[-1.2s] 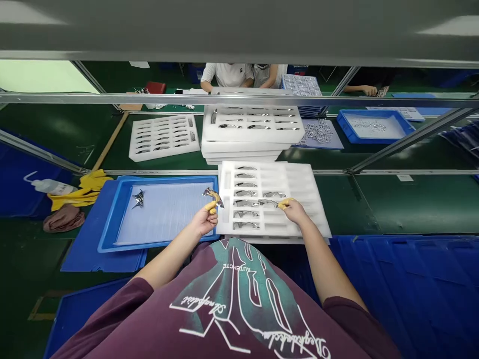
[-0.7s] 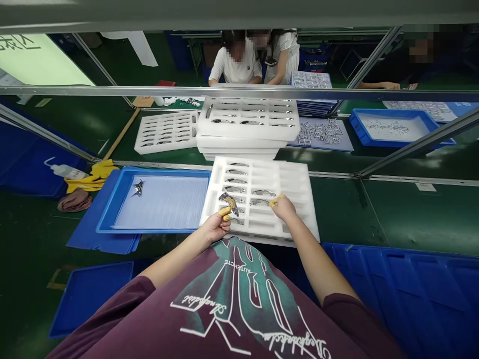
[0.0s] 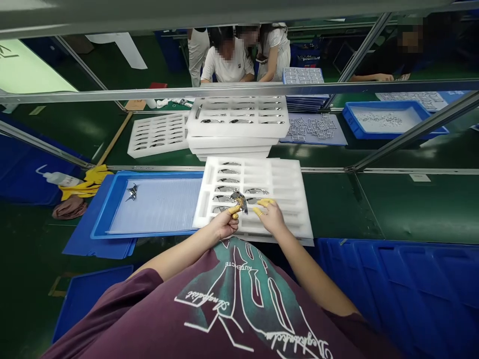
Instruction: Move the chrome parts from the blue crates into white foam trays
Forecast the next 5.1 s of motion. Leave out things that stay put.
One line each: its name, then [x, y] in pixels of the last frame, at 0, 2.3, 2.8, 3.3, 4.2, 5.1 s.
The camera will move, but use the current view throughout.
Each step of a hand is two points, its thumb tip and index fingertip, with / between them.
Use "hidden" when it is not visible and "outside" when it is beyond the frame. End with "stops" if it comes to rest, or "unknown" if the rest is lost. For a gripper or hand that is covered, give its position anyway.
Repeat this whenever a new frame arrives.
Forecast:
curved chrome handle: [239, 200] [256, 212] stops
curved chrome handle: [132, 191] [133, 195] [138, 192] [142, 188] [256, 220] [256, 224]
left hand: [240, 210]/[234, 213] [144, 198]/[140, 201] unknown
right hand: [252, 210]/[253, 206] [182, 230]/[186, 226] [178, 231]/[182, 226] [181, 229]/[185, 224] [264, 225]/[262, 224] [266, 224]/[264, 226]

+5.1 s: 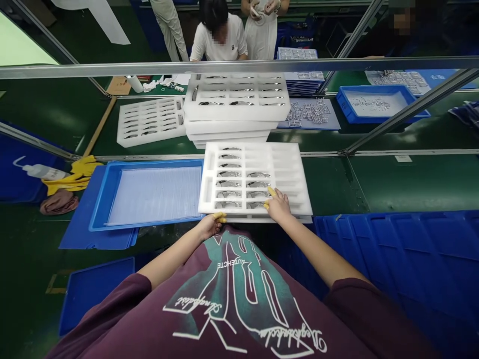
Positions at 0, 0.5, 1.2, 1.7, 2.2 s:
shallow blue crate with liner: [150, 193] [150, 193] [151, 194] [136, 205] [111, 273]
left hand: [223, 213]/[225, 215] [204, 230]/[205, 231] [162, 216]/[162, 216] [148, 234]/[144, 230] [137, 306]/[132, 300]
right hand: [265, 206]/[263, 209] [274, 208]/[272, 208] [225, 238]/[224, 236] [225, 263]/[225, 260] [231, 275]/[231, 272]

